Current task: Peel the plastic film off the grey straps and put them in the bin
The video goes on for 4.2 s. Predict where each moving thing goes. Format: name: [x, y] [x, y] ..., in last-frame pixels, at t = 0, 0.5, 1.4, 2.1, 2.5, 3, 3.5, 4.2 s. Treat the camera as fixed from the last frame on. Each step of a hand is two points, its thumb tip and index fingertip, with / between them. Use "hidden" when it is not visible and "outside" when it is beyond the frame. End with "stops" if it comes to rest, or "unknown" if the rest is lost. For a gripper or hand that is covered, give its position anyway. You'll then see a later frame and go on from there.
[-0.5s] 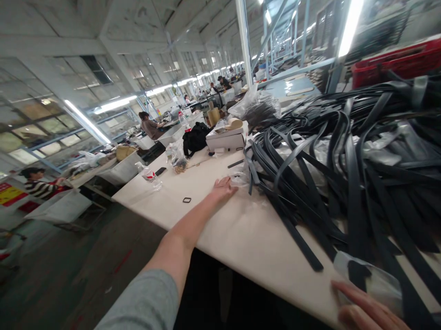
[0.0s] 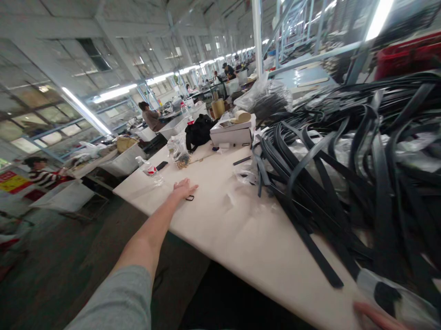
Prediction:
clear plastic sleeve: hidden [389, 316] [268, 236] hidden hidden [177, 240] [174, 243] [172, 248]
dark grey strap: hidden hidden hidden hidden [306, 203] [198, 245] [205, 262] [201, 267]
left hand: [198, 185]/[192, 179] [201, 183]/[195, 181] [268, 274]/[272, 261] unknown

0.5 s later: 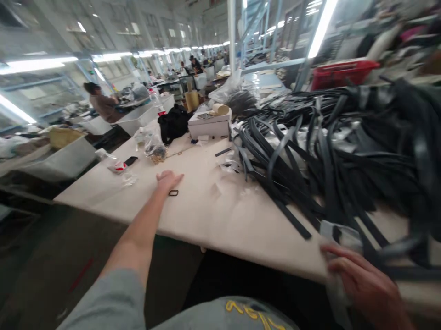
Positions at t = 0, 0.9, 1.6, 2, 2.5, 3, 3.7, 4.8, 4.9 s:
clear plastic sleeve: [339, 247] [265, 211] hidden hidden [167, 239] [162, 243] [160, 249] [153, 268] [151, 267]
dark grey strap: hidden hidden hidden [283, 181] [197, 236] [203, 252] [198, 259] [191, 266] [183, 266]
left hand: [184, 176]/[177, 175] [273, 241]/[270, 231] unknown
right hand: [341, 270]/[335, 277] [271, 181]/[263, 189] [279, 169]/[265, 162] [269, 171]/[265, 175] [220, 252]/[228, 272] [217, 266]/[231, 280] [216, 271]/[230, 283] [196, 262]/[189, 251] [188, 262]/[181, 252]

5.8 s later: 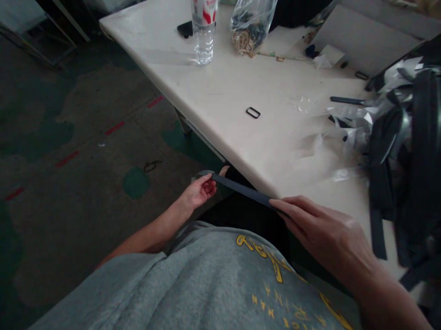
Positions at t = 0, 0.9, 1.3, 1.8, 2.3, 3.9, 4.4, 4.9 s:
clear plastic sleeve: [201, 175] [211, 181] [214, 180] [215, 181] [210, 177] [185, 206] [296, 217] outside
dark grey strap: [245, 191] [241, 210] [266, 240] [260, 245] [237, 210] [199, 224] [313, 209] outside
left hand: [209, 175]/[210, 177] [213, 185]/[216, 185] [216, 186]/[221, 184] [210, 181]/[214, 183] [213, 183]/[213, 185] [161, 147]/[166, 144] [281, 222]/[278, 203] [333, 298]/[309, 277]
right hand: [288, 217]/[271, 203] [273, 228]/[255, 226] [250, 229]/[238, 221] [248, 236]/[235, 230] [238, 214]/[228, 212] [270, 221]/[259, 223] [364, 200]/[330, 193] unknown

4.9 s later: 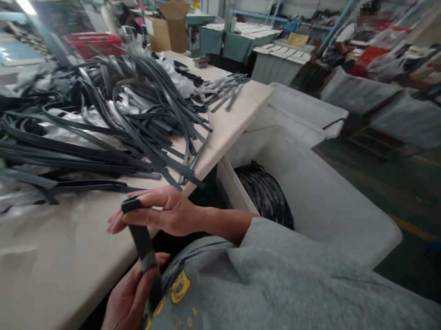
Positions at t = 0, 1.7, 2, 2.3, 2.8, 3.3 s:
dark grey strap: hidden [191, 151] [199, 148] [199, 151] [159, 204] [113, 228]
clear plastic sleeve: hidden hidden hidden hidden [55, 219] [78, 252]
right hand: [135, 218]/[132, 231] [200, 160]/[193, 161] [210, 144]/[207, 146] [206, 153]/[211, 152] [165, 211]/[168, 222] [104, 233]/[104, 240]

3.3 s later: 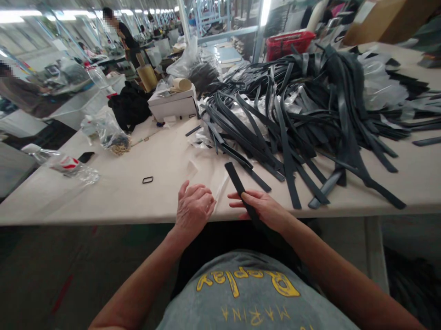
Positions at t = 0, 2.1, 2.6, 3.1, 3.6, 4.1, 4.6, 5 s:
dark grey strap: [243, 194] [211, 197] [208, 211] [204, 208] [175, 247] [166, 246] stops
clear plastic sleeve: [219, 191] hidden hidden hidden [134, 256] [148, 248] [157, 267] [157, 272]
right hand: [239, 193]/[232, 196] [183, 175]/[183, 177] [175, 194]/[179, 196] [182, 189]/[182, 188] [178, 252]/[191, 262] [169, 250]/[178, 260] [153, 243]/[152, 257] [152, 251]/[157, 260]

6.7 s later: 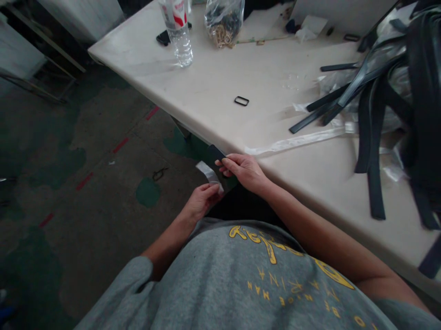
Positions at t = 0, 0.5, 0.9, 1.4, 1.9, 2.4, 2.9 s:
dark grey strap: [220, 158] [233, 183] [228, 183] [228, 182] [221, 181] [224, 177] [232, 179]
clear plastic sleeve: [209, 175] [212, 174] [211, 176] [211, 177] [212, 176] [195, 170] [204, 169]
left hand: [221, 186]/[219, 189] [218, 175]/[216, 177] [219, 177]/[216, 181] [217, 177]/[215, 180] [216, 178]/[215, 180] [212, 174]/[212, 175] [210, 173]/[211, 174]
right hand: [222, 161]/[218, 169] [238, 189]/[242, 202] [234, 188]/[239, 198] [232, 187]/[238, 196] [228, 185]/[231, 189] [233, 181]/[228, 164] [243, 180]/[235, 165]

